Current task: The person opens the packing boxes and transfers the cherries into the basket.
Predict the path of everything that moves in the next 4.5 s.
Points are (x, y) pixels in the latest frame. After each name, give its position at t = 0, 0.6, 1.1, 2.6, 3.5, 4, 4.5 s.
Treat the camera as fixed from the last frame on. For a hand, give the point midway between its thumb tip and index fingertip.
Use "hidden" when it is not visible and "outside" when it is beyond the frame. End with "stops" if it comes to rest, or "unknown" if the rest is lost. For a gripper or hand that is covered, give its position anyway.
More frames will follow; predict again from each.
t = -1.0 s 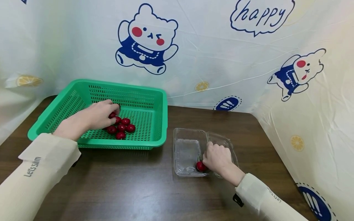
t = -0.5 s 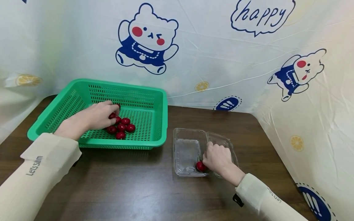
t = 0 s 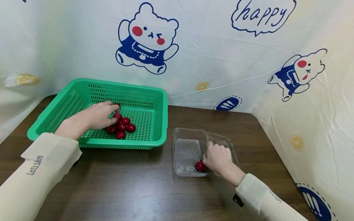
left hand: (112, 119) (114, 118) (124, 116) (184, 136) (198, 157) (198, 160) (197, 161)

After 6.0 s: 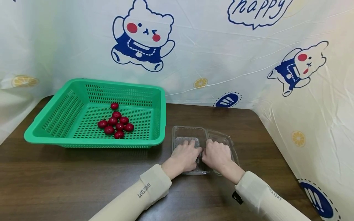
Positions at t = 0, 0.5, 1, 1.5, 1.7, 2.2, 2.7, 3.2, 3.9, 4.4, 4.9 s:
left hand: (192, 157) (191, 157) (192, 157) (191, 156) (191, 155) (189, 148) (187, 138) (182, 129) (167, 114) (152, 113) (136, 109)

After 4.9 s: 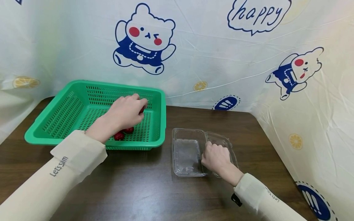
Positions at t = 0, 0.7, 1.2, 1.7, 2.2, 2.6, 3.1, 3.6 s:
dark red cherry: (142, 110) (125, 110) (123, 112) (123, 114) (122, 116) (121, 117) (121, 117) hidden
left hand: (137, 111) (122, 112) (120, 114) (118, 117) (118, 116) (117, 117) (119, 117) (123, 118)

